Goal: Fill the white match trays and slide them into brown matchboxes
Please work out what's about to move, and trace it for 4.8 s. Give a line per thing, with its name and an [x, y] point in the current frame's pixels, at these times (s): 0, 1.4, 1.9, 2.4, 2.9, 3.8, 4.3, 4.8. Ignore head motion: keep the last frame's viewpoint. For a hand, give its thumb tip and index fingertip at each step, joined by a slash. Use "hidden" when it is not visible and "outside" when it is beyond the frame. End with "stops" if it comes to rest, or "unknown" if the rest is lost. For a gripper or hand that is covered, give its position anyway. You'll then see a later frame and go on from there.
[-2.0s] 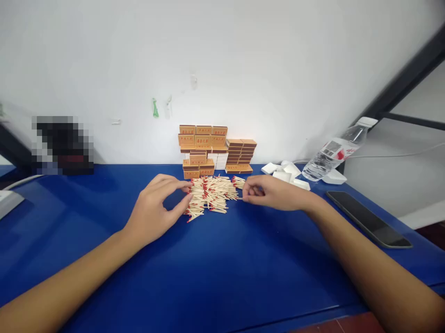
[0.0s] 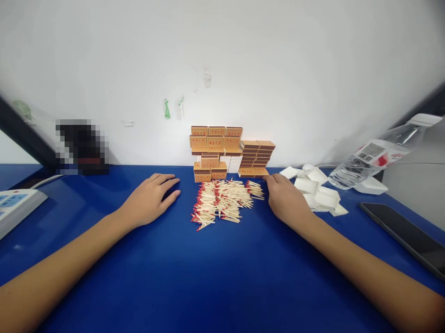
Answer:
white match tray: hidden hidden hidden hidden hidden [307, 187] [238, 237] [217, 245]
left hand: [180, 192]/[181, 181] [185, 193]/[183, 179] [181, 194]/[180, 183] [182, 195]/[184, 190] [172, 185]/[173, 188] [165, 185]/[166, 182] [208, 251]/[207, 228] [210, 259]/[212, 228]
right hand: [274, 188]/[262, 182] [275, 184]/[269, 179] [272, 187]/[268, 184] [266, 190]/[266, 186] [273, 183]/[271, 179] [309, 191]/[311, 183] [248, 246]/[244, 236] [260, 191]/[259, 191]

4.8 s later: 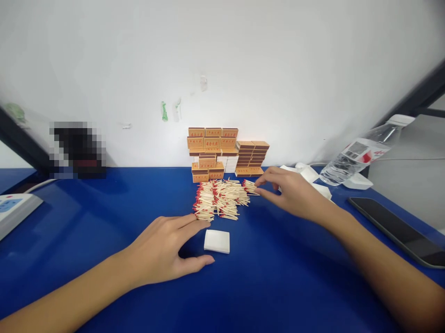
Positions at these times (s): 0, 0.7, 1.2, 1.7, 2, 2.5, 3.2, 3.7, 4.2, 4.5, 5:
bunch of red-tipped matches: [250, 189] [249, 189] [249, 189] [251, 190] [255, 189] [229, 217] [216, 238] [216, 238] [216, 238] [217, 240] [217, 242]
left hand: [211, 255]/[211, 225] [206, 249]/[209, 235] [207, 248]/[208, 232] stops
right hand: [256, 189]/[255, 189] [252, 193]/[253, 193] [253, 192]/[256, 195] [256, 191]/[260, 196] [258, 189]/[261, 194] [232, 218]/[236, 222] [227, 239]/[226, 243] [225, 235]/[225, 237] [226, 236]/[224, 239] [223, 239]/[218, 240] [232, 225]/[226, 229]

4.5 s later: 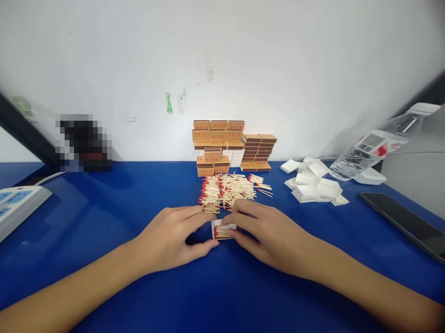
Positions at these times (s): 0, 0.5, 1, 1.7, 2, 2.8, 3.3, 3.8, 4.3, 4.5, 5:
white match tray: [223, 229] [224, 231] [224, 232] [224, 233] [224, 234] [224, 235] [224, 235] [224, 236] [225, 237] [225, 237] [225, 243]
bunch of red-tipped matches: [265, 188] [265, 188] [265, 188] [266, 191] [266, 188] [224, 238] [224, 235] [224, 236] [225, 237] [225, 238] [225, 242]
left hand: [215, 240]/[216, 222] [214, 240]/[215, 223] [213, 245]/[215, 225] [213, 246]/[215, 226] [214, 246]/[214, 227] [216, 245]/[214, 229] [215, 246]/[215, 230] [216, 246]/[216, 230] [216, 248]/[216, 231] [216, 248]/[216, 230] [217, 252]/[217, 235]
right hand: [230, 231]/[224, 232] [239, 217]/[233, 221] [266, 193]/[268, 185] [264, 190]/[271, 195] [265, 188]/[272, 193] [229, 232]/[233, 236] [232, 233]/[235, 236] [232, 235]/[234, 238] [229, 235]/[233, 236] [229, 235]/[233, 237] [224, 240]/[228, 242]

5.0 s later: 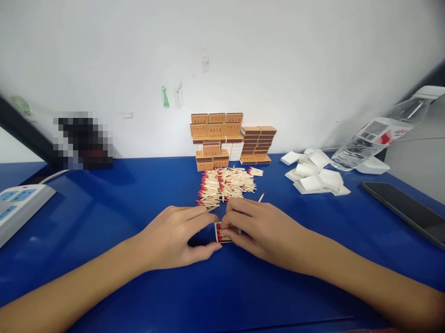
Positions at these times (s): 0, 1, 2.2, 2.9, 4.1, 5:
white match tray: [225, 233] [226, 222] stops
single matchstick: [261, 198] [260, 198] [225, 214] hidden hidden hidden
left hand: [217, 242]/[217, 226] [216, 233]/[217, 218] [216, 230]/[217, 216] [216, 235]/[219, 218] [217, 233]/[220, 214] [215, 231]/[218, 214]
right hand: [224, 231]/[227, 232] [258, 202]/[261, 204] [230, 211]/[230, 212] [256, 175]/[254, 178] [258, 174]/[259, 176] [260, 174]/[260, 176]

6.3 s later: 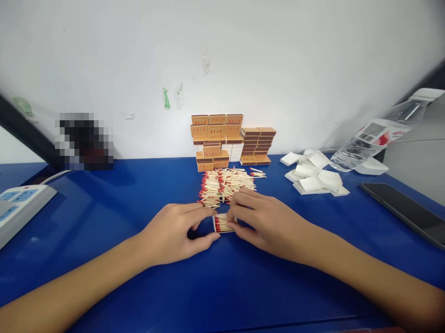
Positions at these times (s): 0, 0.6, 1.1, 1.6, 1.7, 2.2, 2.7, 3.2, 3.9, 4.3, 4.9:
white match tray: [224, 223] [226, 231] [227, 234] [230, 230] [230, 228] [228, 226] [227, 226] [225, 224] stops
bunch of red-tipped matches: [222, 222] [225, 230] [225, 234] hidden hidden hidden hidden hidden hidden hidden hidden
few red-tipped matches: [258, 174] [258, 174] [258, 174] [258, 174] [258, 174] [256, 174] [256, 175] [249, 185] [223, 222] stops
left hand: [215, 232]/[218, 218] [217, 239]/[219, 224] [220, 244]/[221, 230] [218, 240]/[221, 224] [217, 237]/[220, 221] [216, 236]/[219, 222] [216, 236]/[219, 222] [215, 233]/[216, 218] stops
right hand: [231, 222]/[231, 225] [231, 224]/[231, 226] [230, 231]/[231, 233] [253, 184]/[253, 187] [260, 175]/[261, 175] [256, 175]/[259, 176] [261, 174]/[262, 177] [255, 186]/[256, 189] [228, 225]/[231, 215] [232, 225]/[236, 225] [230, 221]/[235, 225]

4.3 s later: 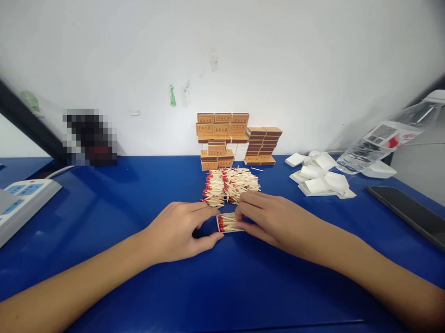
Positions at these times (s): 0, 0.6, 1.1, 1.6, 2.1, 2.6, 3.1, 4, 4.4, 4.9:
right hand: [236, 224]/[240, 224] [235, 220]/[240, 224] [235, 216]/[240, 220] [264, 174]/[267, 177] [236, 220]/[238, 222] [229, 232]/[229, 235] [266, 176]/[264, 173] [272, 172]/[271, 175] [260, 168]/[260, 170] [260, 160]/[261, 164]

